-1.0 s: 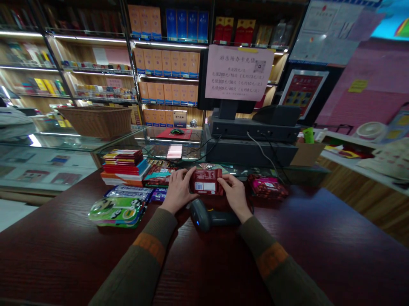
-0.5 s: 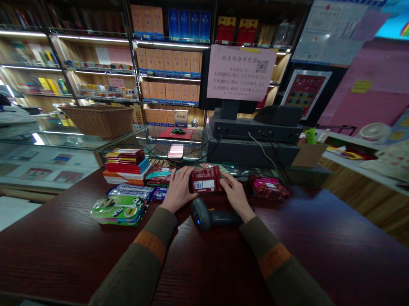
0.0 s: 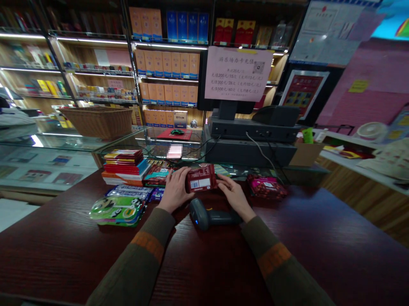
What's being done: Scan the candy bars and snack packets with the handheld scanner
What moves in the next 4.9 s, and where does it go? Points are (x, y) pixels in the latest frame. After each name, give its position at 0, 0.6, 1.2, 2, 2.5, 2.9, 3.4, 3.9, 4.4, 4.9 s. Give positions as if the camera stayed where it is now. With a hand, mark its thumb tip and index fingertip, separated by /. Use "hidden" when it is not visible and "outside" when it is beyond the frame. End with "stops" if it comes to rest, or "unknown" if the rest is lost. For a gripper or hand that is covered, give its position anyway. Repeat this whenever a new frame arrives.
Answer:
black handheld barcode scanner: (209, 217) (209, 217) (209, 215) (210, 208) (210, 211) stops
dark red snack packet: (201, 179) (196, 178) (195, 178) (193, 178) (192, 177) (192, 176) (195, 177) (197, 178) (198, 177) (201, 176)
left hand: (192, 191)/(191, 170) (189, 189)/(187, 168) (187, 189)/(185, 168) (187, 188)/(184, 169) (185, 187)/(183, 168) (186, 187)/(183, 167) (188, 187)/(186, 167) (190, 189)/(188, 168) (190, 190)/(186, 166) (186, 181)/(182, 163)
right hand: (218, 184)/(216, 175) (214, 216)/(211, 194) (216, 229)/(208, 209) (216, 221)/(212, 205) (216, 225)/(210, 206) (213, 225)/(210, 206) (218, 182)/(216, 178) (211, 177)/(209, 177) (212, 176)/(211, 179) (216, 175)/(214, 177)

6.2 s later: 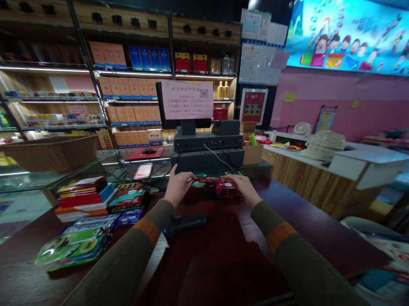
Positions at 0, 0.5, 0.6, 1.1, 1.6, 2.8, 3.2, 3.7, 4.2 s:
dark red snack packet: (209, 180) (225, 180) (227, 180) (228, 181) (228, 181) (225, 184) stops
left hand: (194, 179)/(197, 180) (212, 178)/(214, 181) (214, 178)/(216, 181) (217, 179)/(218, 182) (217, 181)/(218, 183) (192, 180)/(197, 179) (168, 184)/(174, 183) (134, 195)/(141, 191) (123, 203)/(125, 192)
right hand: (227, 175)/(223, 178) (238, 179)/(235, 176) (238, 179)/(236, 175) (238, 179)/(236, 176) (237, 180)/(235, 177) (230, 177)/(226, 175) (206, 179)/(202, 177) (178, 184)/(173, 182) (154, 196)/(150, 189)

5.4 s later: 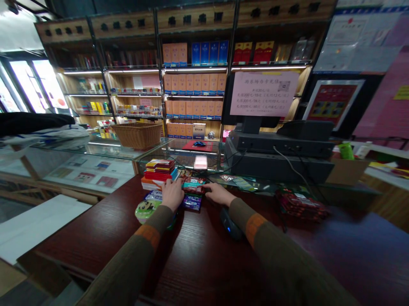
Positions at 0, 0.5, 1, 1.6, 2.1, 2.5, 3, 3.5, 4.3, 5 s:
black handheld barcode scanner: (231, 224) (231, 224) (231, 224) (231, 224) (231, 224) (231, 224) (231, 224) (231, 224) (234, 228) (238, 216)
red and teal snack packet: (193, 185) (203, 187) (206, 185) (228, 184) (234, 187) (236, 188) (231, 191) (229, 192) (224, 189) (223, 189)
left hand: (180, 190)/(183, 181) (187, 192)/(193, 187) (193, 187)/(195, 187) (211, 184)/(212, 184) (218, 184)/(219, 180) (224, 195)/(224, 177) (222, 200)/(221, 177) (221, 200)/(222, 179) (216, 197)/(216, 179) (215, 198)/(216, 179)
right hand: (207, 194)/(200, 187) (221, 198)/(210, 194) (223, 190)/(217, 189) (240, 186)/(239, 189) (247, 187)/(246, 189) (249, 186)/(248, 189) (245, 186)/(243, 189) (244, 188)/(241, 186) (249, 231)/(244, 210) (251, 228)/(244, 211)

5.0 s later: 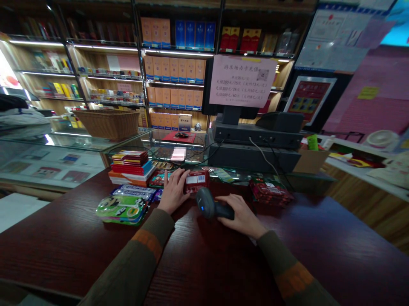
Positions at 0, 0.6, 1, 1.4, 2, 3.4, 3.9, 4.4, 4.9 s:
black handheld barcode scanner: (213, 207) (217, 205) (212, 213) stops
right hand: (221, 218)/(215, 202) (223, 216)/(218, 201) (219, 226)/(212, 206) (217, 230)/(211, 210) (221, 201)/(216, 197) (212, 183)/(213, 184) (214, 180)/(214, 182) (215, 178)/(215, 181) (218, 182)/(215, 181)

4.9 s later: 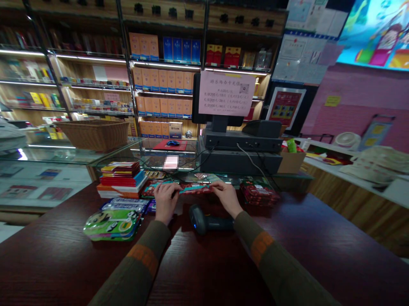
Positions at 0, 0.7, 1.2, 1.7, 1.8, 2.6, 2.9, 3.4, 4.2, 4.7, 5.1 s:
red and teal snack packet: (196, 189) (198, 189) (202, 194) (201, 193) (201, 192) (198, 188) (199, 187) (215, 183) (261, 182) (266, 182) (264, 184)
left hand: (178, 191)/(182, 191) (182, 191)/(184, 191) (184, 192)/(188, 191) (185, 195)/(184, 188) (186, 196)/(185, 187) (185, 194)/(186, 183) (186, 191)/(188, 180) (200, 183)/(204, 172) (245, 180)/(249, 170) (252, 178)/(253, 172) (250, 179)/(251, 175)
right hand: (211, 188)/(209, 187) (211, 189)/(209, 187) (211, 188)/(207, 186) (212, 186)/(208, 184) (212, 185)/(208, 184) (214, 182)/(208, 182) (215, 186)/(209, 183) (232, 189)/(224, 179) (279, 189)/(267, 178) (281, 185)/(270, 178) (279, 186)/(268, 181)

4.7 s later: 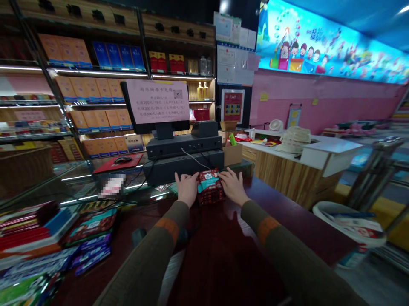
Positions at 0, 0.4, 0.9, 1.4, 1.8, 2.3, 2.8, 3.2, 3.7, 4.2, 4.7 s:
left hand: (197, 181)/(199, 174) (197, 182)/(199, 177) (196, 183)/(198, 180) (197, 184)/(198, 181) (194, 185)/(195, 180) (182, 189)/(183, 181) (157, 199)/(161, 191) (133, 211)/(137, 204) (114, 224)/(119, 213) (108, 227)/(107, 223) (113, 222)/(112, 227)
right hand: (223, 180)/(216, 175) (223, 181)/(215, 178) (222, 182)/(216, 179) (221, 183)/(215, 180) (223, 181)/(217, 177) (216, 183)/(209, 178) (194, 191)/(187, 187) (173, 200)/(167, 196) (154, 206)/(148, 204) (142, 208)/(135, 209) (129, 212)/(124, 212)

